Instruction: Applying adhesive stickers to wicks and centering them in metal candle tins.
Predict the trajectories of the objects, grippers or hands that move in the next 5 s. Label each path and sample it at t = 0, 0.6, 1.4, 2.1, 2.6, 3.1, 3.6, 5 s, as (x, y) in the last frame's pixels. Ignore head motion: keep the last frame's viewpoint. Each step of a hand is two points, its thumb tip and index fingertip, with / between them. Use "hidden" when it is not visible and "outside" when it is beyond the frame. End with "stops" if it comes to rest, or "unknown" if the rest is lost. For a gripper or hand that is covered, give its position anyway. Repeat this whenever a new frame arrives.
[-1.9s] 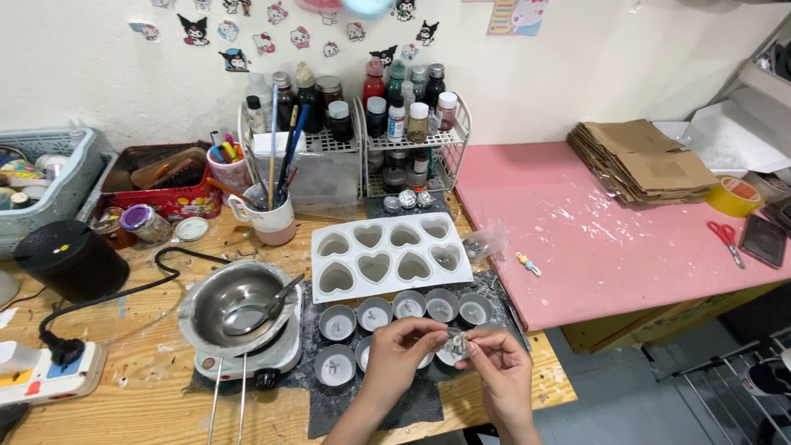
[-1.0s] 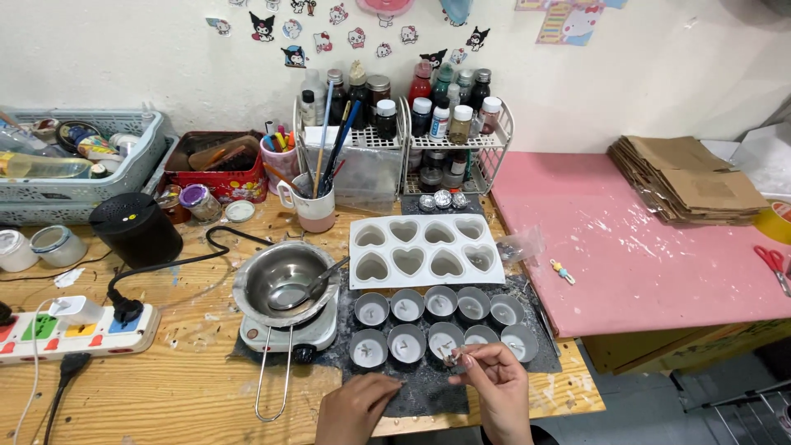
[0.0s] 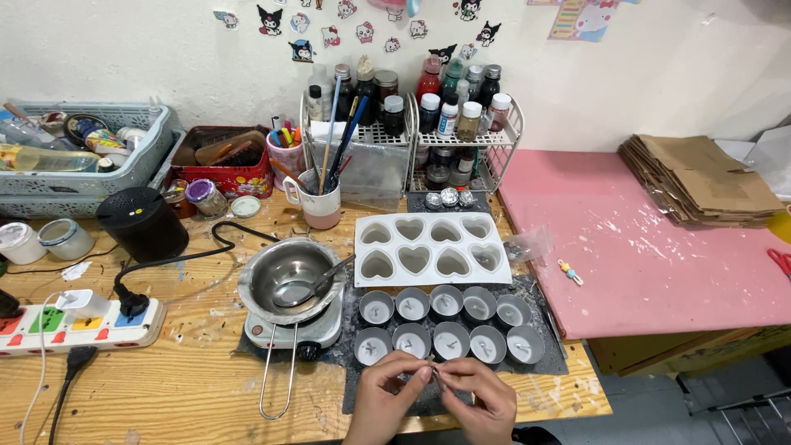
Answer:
short candle wick with metal tab: (434, 368) (430, 361) (440, 362) (452, 351) (456, 340) (456, 316) (418, 257) (414, 257)
left hand: (426, 372)/(430, 367) (424, 367)/(425, 353) (434, 368)/(438, 354) (443, 362)/(450, 346) (445, 348)/(446, 337) (445, 341)/(442, 314) (424, 312)/(404, 283) (421, 311)/(401, 286)
right hand: (442, 387)/(446, 378) (439, 391)/(435, 368) (449, 372)/(452, 363) (461, 358)/(462, 348) (468, 343)/(467, 333) (470, 323)/(467, 312) (422, 259)/(423, 254) (416, 258)/(417, 254)

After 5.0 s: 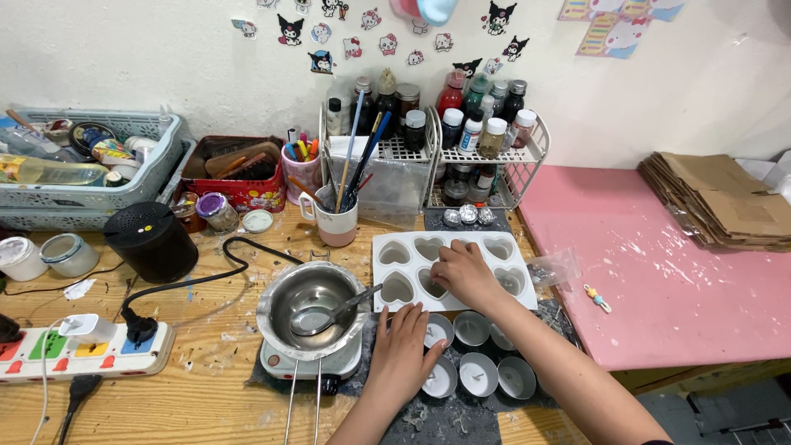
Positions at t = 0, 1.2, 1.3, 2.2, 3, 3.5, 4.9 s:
left hand: (445, 343)/(422, 313) (444, 343)/(421, 314) (444, 343)/(421, 314) (408, 431)/(406, 412) outside/(443, 429) (453, 432)/(447, 440) (447, 409)/(449, 434)
right hand: (436, 282)/(437, 278) (436, 283)/(436, 277) (436, 283)/(436, 278) (470, 398)/(466, 384) (465, 442)/(471, 432) (464, 439)/(460, 429) (473, 425)/(468, 438)

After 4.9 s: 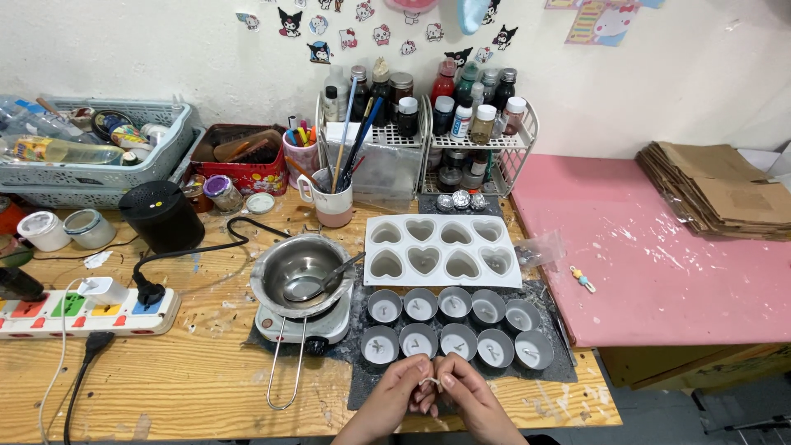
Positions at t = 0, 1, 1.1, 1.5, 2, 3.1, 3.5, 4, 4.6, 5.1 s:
short candle wick with metal tab: (430, 382) (443, 358) (445, 357) (448, 348) (431, 326) (480, 319) (479, 320) (480, 319) (488, 298) (493, 221)
left hand: (424, 364)/(426, 385) (439, 356)/(440, 367) (441, 354)/(440, 364) (450, 351)/(441, 352) (443, 323)/(444, 333) (473, 328)/(477, 313) (470, 327)/(475, 312) (469, 327)/(474, 312) (473, 311)/(474, 291) (444, 300)/(436, 275)
right hand: (446, 376)/(442, 388) (441, 373)/(447, 366) (441, 371)/(446, 365) (454, 359)/(459, 343) (570, 318)/(572, 304) (489, 327)/(492, 312) (486, 329)/(490, 317) (490, 328)/(490, 316) (500, 308)/(495, 296) (496, 223)/(496, 220)

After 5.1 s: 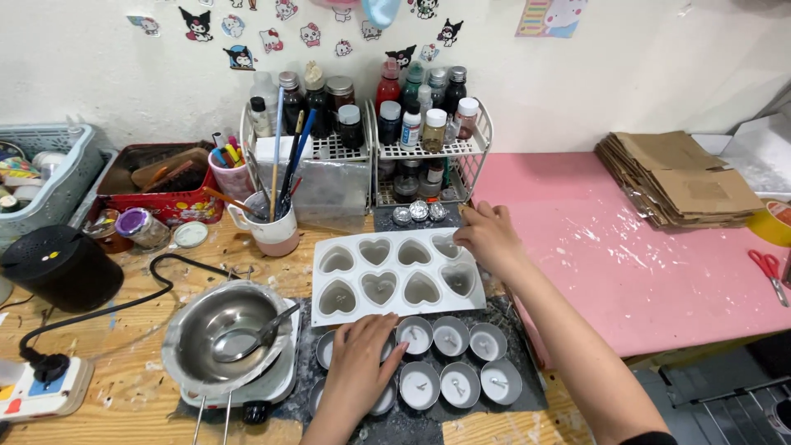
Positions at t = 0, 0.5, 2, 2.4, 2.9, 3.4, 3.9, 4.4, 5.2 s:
short candle wick with metal tab: hidden hidden hidden hidden outside (397, 439) (409, 423) (385, 423) outside
left hand: (403, 347)/(393, 317) (400, 344)/(387, 315) (345, 417)/(341, 404) outside outside outside/(389, 435) (407, 437)/(398, 438) (385, 417)/(385, 443) outside
right hand: (457, 245)/(458, 241) (453, 246)/(452, 245) (454, 297)/(454, 285) outside outside outside/(407, 432) (424, 437)/(425, 421) (439, 430)/(447, 419) outside/(410, 442)

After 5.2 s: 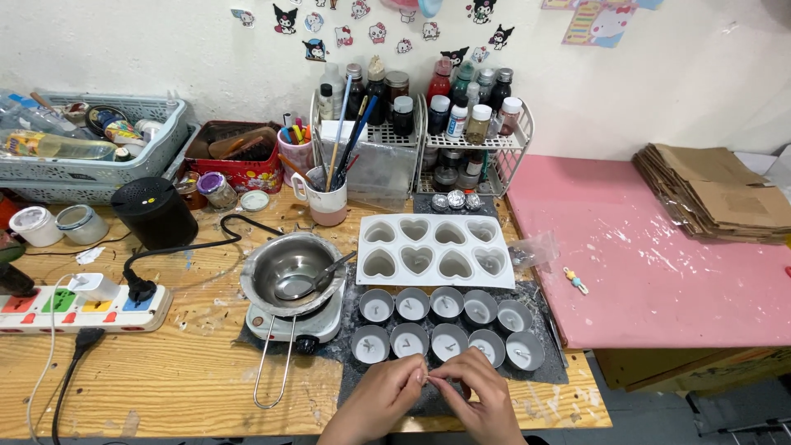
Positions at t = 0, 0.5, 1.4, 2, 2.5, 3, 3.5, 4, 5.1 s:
short candle wick with metal tab: (428, 376) (438, 364) (444, 336) (447, 337) (446, 336) (447, 322) (463, 299) (421, 219) (377, 227)
left hand: (423, 373)/(417, 380) (434, 365)/(427, 367) (436, 343)/(438, 331) (436, 346)/(436, 335) (438, 346)/(439, 334) (438, 332)/(443, 319) (432, 311)/(426, 293) (428, 311)/(408, 281) (424, 309)/(403, 283)
right hand: (435, 381)/(435, 371) (447, 373)/(446, 360) (457, 338)/(453, 333) (460, 338)/(459, 331) (460, 337)/(456, 332) (463, 328)/(458, 320) (473, 305)/(470, 293) (427, 225)/(426, 223) (381, 228)/(381, 227)

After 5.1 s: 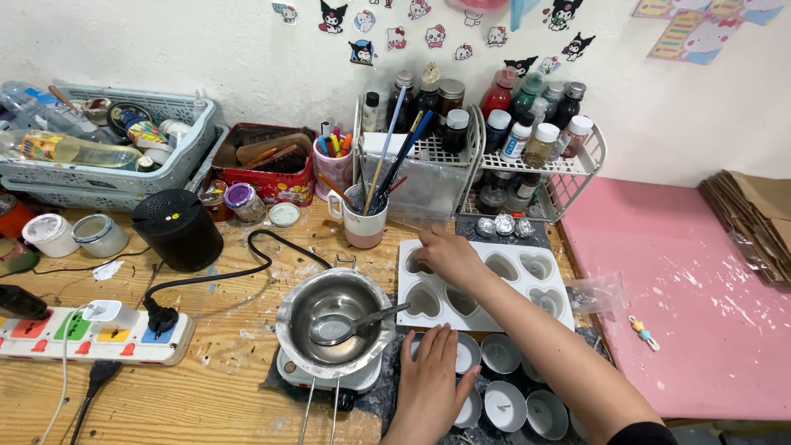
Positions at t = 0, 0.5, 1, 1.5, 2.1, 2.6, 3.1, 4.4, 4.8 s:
small bunch of tabbed wicks: outside outside outside outside outside outside outside outside (494, 441)
left hand: (476, 370)/(449, 334) (475, 369)/(449, 334) (476, 368)/(449, 334) (475, 370)/(448, 335) (475, 371)/(449, 335) (448, 386)/(451, 367) outside (456, 444)/outside outside
right hand: (423, 262)/(422, 261) (426, 262)/(420, 260) (422, 262)/(417, 259) (422, 263)/(418, 258) (422, 263)/(419, 260) (500, 320)/(498, 307) outside outside outside/(505, 438)

